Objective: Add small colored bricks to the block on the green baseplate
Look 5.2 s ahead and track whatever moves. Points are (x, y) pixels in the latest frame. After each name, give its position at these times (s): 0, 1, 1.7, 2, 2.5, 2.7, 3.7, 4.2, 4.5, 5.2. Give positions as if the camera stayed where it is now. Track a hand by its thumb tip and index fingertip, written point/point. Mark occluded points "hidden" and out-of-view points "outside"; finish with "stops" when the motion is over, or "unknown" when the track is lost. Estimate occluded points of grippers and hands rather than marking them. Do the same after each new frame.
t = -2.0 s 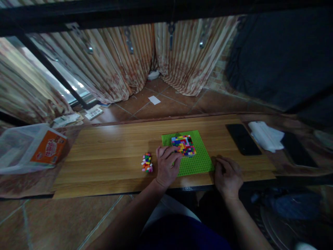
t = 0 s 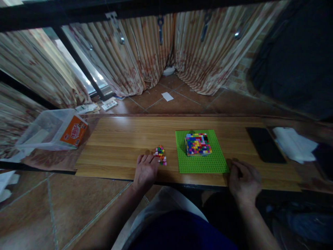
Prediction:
small red brick: hidden hidden hidden (158, 159) (184, 156) (191, 152) (194, 147) (194, 148) (193, 150) hidden
left hand: (158, 162)/(160, 161) (158, 161)/(159, 160) (158, 160)/(161, 161) (156, 161)/(157, 158) (183, 157)/(187, 159) (190, 154)/(195, 154) (193, 151)/(194, 149) (194, 152)/(196, 154) (193, 154)/(195, 155) (162, 157)/(168, 156)

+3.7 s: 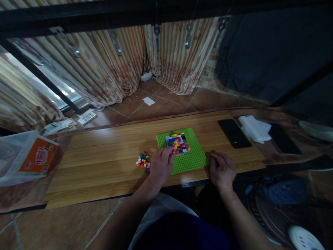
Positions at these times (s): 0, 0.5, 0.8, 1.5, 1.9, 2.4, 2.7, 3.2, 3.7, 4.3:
small pink brick: hidden hidden hidden hidden hidden (155, 161) (167, 158) (171, 153) (171, 151) (170, 154)
left hand: (173, 153)/(174, 151) (174, 154)/(176, 155) (174, 155)/(176, 156) (145, 165)/(151, 163) (151, 164)/(154, 164) (152, 160)/(153, 160) (166, 158)/(167, 160) (171, 156)/(170, 152) (172, 155)/(171, 151) (175, 157)/(169, 148)

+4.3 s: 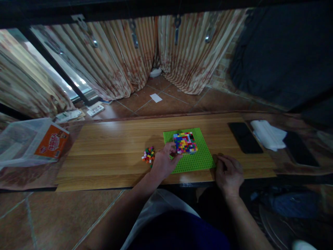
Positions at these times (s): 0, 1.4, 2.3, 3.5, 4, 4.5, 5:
small pink brick: (176, 152) (158, 158) hidden hidden hidden hidden hidden
left hand: (181, 155)/(176, 146) (142, 156)/(144, 149) (154, 166)/(148, 146) (159, 158)/(161, 151) (159, 157)/(161, 151) (159, 157)/(160, 151) (155, 160)/(159, 150)
right hand: (220, 161)/(218, 158) (188, 170)/(186, 165) (150, 156)/(149, 156) (179, 137)/(178, 136) (176, 134)/(174, 137) (175, 134)/(174, 138) (165, 148)/(162, 148)

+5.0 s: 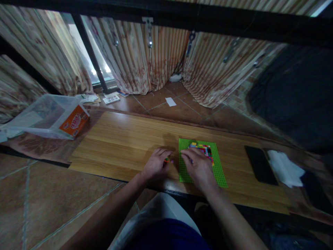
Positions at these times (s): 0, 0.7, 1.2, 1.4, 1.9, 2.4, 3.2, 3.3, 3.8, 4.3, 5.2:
right hand: (184, 154)/(180, 154) (187, 159)/(182, 158) (200, 144)/(198, 145) (198, 144)/(197, 144) (197, 143)/(195, 144) (197, 143)/(195, 144) (173, 163)/(168, 161) (173, 163)/(168, 161) (172, 162)/(168, 164) (187, 162)/(181, 161) (202, 143)/(196, 137)

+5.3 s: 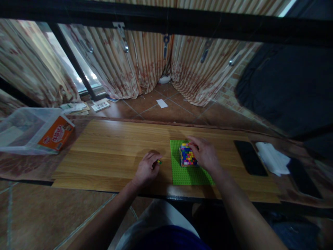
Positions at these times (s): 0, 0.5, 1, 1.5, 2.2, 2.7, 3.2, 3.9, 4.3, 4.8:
small lime green brick: (159, 161) (159, 161) (159, 162) (159, 160) (160, 160) (164, 157) (169, 153) (191, 144) stops
right hand: (191, 144)/(185, 138) (188, 145)/(182, 139) (190, 145)/(183, 139) (169, 161)/(163, 160) (163, 162)/(157, 163) (164, 161)/(159, 162) (173, 159)/(167, 153) (193, 144)/(191, 142) stops

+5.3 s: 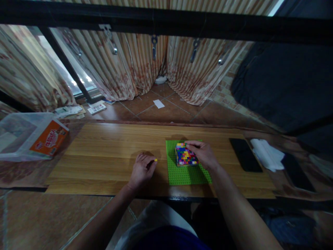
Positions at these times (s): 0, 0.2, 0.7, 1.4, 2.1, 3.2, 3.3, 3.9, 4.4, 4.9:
small yellow brick: (156, 160) (156, 160) (156, 160) (157, 161) (156, 163) (189, 147) (192, 147) (190, 143) (188, 143) (187, 144)
right hand: (185, 145)/(184, 143) (186, 145)/(184, 143) (181, 150)/(176, 147) (159, 162)/(153, 161) (157, 163)/(155, 162) (191, 148)/(190, 145) (194, 147)/(193, 144) (191, 143)/(190, 143) (187, 143)/(187, 143) (187, 144)/(186, 144)

